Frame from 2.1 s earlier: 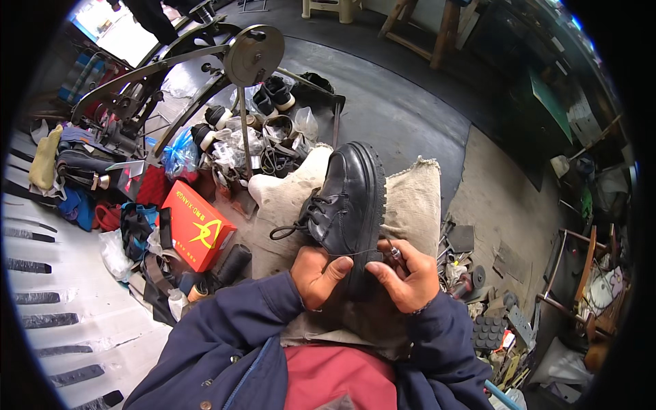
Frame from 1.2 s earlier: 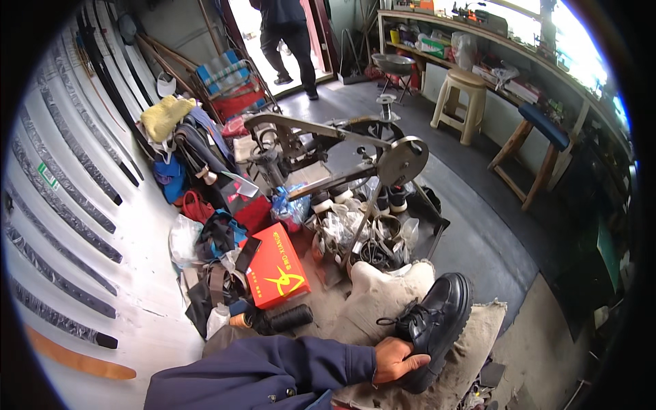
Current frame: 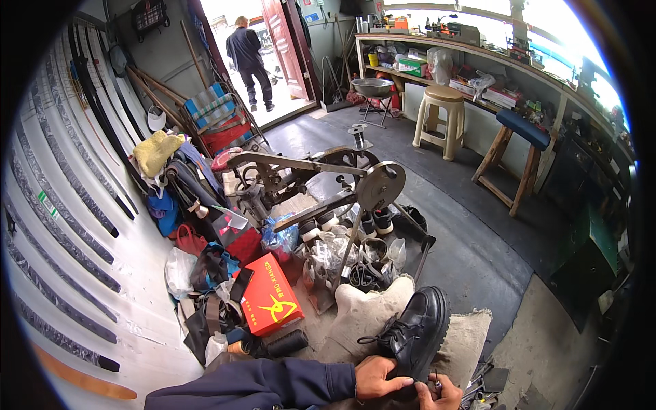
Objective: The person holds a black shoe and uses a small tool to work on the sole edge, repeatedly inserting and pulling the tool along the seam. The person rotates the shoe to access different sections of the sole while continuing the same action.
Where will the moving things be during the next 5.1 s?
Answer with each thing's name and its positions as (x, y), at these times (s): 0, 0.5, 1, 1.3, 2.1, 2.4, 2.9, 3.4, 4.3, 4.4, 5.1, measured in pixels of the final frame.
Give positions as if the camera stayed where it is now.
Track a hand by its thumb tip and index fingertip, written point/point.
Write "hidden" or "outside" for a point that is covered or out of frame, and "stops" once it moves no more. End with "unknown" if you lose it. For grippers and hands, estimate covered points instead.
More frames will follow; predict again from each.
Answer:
small stitching awl: (436, 384) (441, 384) (443, 381) (444, 382) (446, 382) (448, 383) (447, 392) (437, 391) (419, 387) (417, 386) (415, 391)
left hand: (409, 383)/(401, 377) (414, 379)/(409, 373) (414, 376)/(422, 357) (414, 375)/(422, 357) (416, 372)/(424, 353) (417, 371)/(423, 354) (417, 372)/(420, 358) (418, 369)/(422, 353) (408, 364)/(414, 370) (407, 365)/(413, 372) (407, 368)/(389, 383)
right hand: (416, 382)/(427, 375) (426, 381)/(428, 378) (429, 380)/(428, 378) (432, 379)/(429, 377) (433, 380)/(430, 376) (434, 380)/(431, 378) (433, 388)/(431, 387) (461, 408)/(460, 409) (419, 407)/(425, 385) (418, 407)/(424, 384) (413, 398)/(420, 380)

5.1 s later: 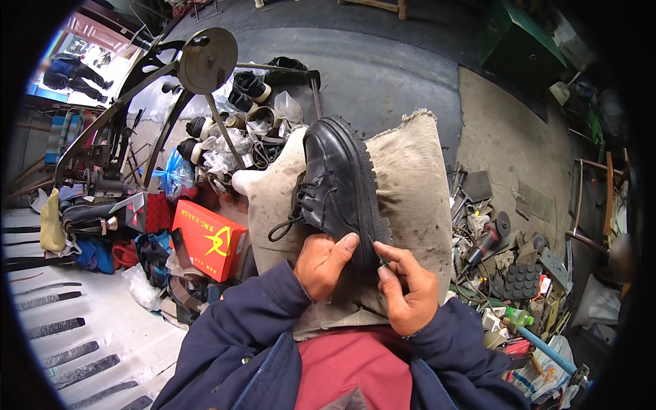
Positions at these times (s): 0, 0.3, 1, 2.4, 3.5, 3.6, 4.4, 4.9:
black lace-up shoe: (341, 189) (342, 189) (341, 191) (355, 184) (354, 173) (354, 173) (347, 179) (339, 178)
small stitching awl: (382, 260) (384, 259) (384, 237) (461, 208) (410, 226) (410, 226) (408, 239) (400, 236)
left hand: (352, 237)/(348, 261) (355, 234)/(348, 261) (354, 234)/(370, 243) (384, 253)/(373, 218) (376, 241)/(365, 232) (376, 242)/(365, 232) (365, 251)/(367, 226) (363, 249)/(362, 228)
right hand: (386, 270)/(379, 244) (383, 262)/(381, 240) (395, 259)/(388, 233) (462, 220)/(463, 212) (391, 231)/(395, 227) (391, 231)/(395, 227) (387, 243)/(388, 240) (379, 238)/(381, 237)

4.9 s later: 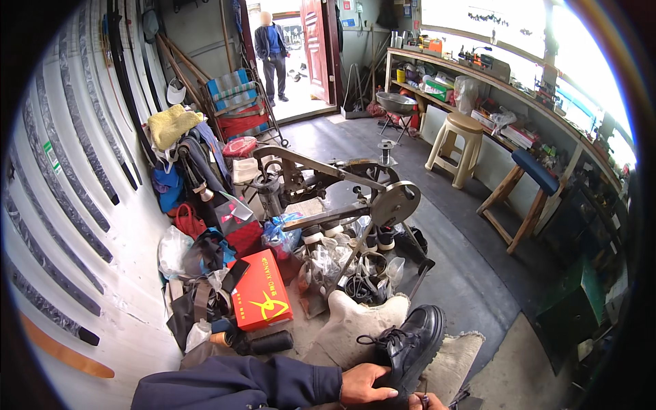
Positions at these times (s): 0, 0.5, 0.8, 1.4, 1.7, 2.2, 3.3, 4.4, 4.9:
black lace-up shoe: (413, 348) (417, 348) (420, 349) (412, 351) (413, 350) (413, 348) (413, 351) (425, 355) (425, 358)
small stitching awl: (424, 400) (432, 396) (435, 397) (447, 402) (400, 409) (396, 402) (405, 396) (424, 397) (425, 395)
left hand: (393, 395)/(398, 384) (403, 395)/(401, 381) (404, 394)/(404, 379) (396, 393)/(402, 374) (396, 390)/(404, 374) (393, 390)/(401, 377) (396, 398)/(394, 390) (397, 381)/(401, 377) (402, 375)/(401, 371)
right hand: (413, 394)/(412, 394) (420, 393)/(416, 394) (422, 394)/(418, 394) outside/(454, 393) outside/(408, 405) outside/(401, 400) (408, 402)/(405, 395) (423, 400)/(422, 395) (425, 398)/(425, 392)

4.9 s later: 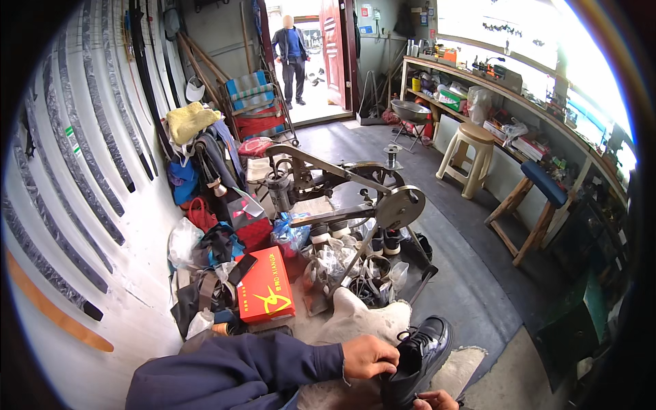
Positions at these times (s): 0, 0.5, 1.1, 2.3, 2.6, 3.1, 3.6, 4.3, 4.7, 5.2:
black lace-up shoe: (418, 359) (418, 359) (414, 357) (407, 357) (408, 358) (407, 355) (405, 355) (414, 351) stops
small stitching awl: (416, 397) (418, 397) (421, 402) outside (422, 408) (411, 400) (413, 399) (410, 399) (400, 408) (416, 404)
thin black stitching thread: hidden hidden hidden hidden hidden (391, 375) (382, 352) (407, 390) stops
left hand: (394, 373)/(394, 370) (400, 380)/(402, 380) (388, 392)/(403, 395) (399, 371)/(387, 384) (400, 370)/(383, 376) (373, 328)/(365, 344) (378, 313)/(376, 317) (401, 384)/(408, 384) (402, 376)/(404, 375) (401, 374)/(404, 373)
right hand: (415, 400)/(416, 394) (414, 401)/(418, 395) (400, 402)/(422, 399) outside (397, 407)/outside (382, 396)/(408, 399) (385, 397)/(411, 399) (405, 404)/(415, 398) outside (428, 406)/(427, 405)

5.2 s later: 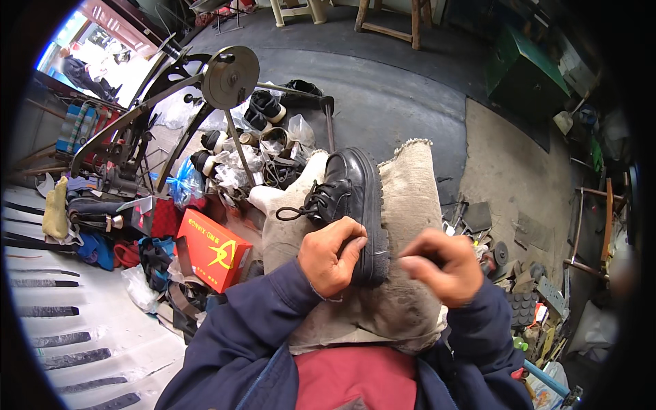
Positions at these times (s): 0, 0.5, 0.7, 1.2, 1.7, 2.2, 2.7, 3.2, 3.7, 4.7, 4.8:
small stitching awl: (408, 260) (432, 253) (429, 265) (432, 240) (400, 272) (385, 285) (391, 276) (401, 277) (404, 277) hidden hidden
thin black stitching thread: (377, 252) hidden hidden hidden (308, 243) (287, 257) hidden hidden hidden hidden hidden
left hand: (361, 240)/(362, 236) (367, 239)/(368, 236) (341, 228)/(348, 233) (198, 212)/(220, 219) (185, 193)/(202, 200) (163, 209)/(173, 221) (203, 237)/(210, 244) (348, 272)/(336, 240) (378, 269)/(350, 244) (384, 265)/(355, 257) (384, 264)/(355, 257)
right hand: (424, 256)/(422, 254) (417, 260)/(425, 229) (409, 265)/(407, 260) (414, 236)/(401, 234) (366, 287)/(402, 278) (357, 287)/(392, 290) (362, 283)/(396, 284) (366, 277)/(395, 278) (373, 276)/(397, 276) (387, 270)/(403, 275) (387, 270)/(401, 274)

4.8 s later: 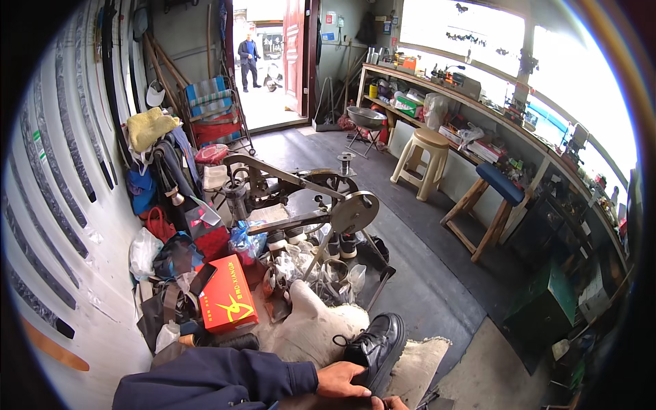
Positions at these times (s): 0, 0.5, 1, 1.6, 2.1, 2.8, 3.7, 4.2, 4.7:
small stitching awl: hidden hidden hidden hidden (434, 400) hidden (359, 403) stops
left hand: (370, 394)/(351, 381) (372, 393)/(357, 383) (369, 395)/(358, 385) (366, 392)/(360, 383) (368, 393)/(355, 384) (368, 391)/(356, 384) (353, 392)/(359, 379) (349, 391)/(354, 380) (347, 394)/(357, 379)
right hand: (374, 397)/(379, 405) (386, 396)/(381, 401) (417, 398)/(404, 401) outside (426, 401)/(430, 391) outside outside/(364, 402) outside/(360, 399) outside/(360, 398)

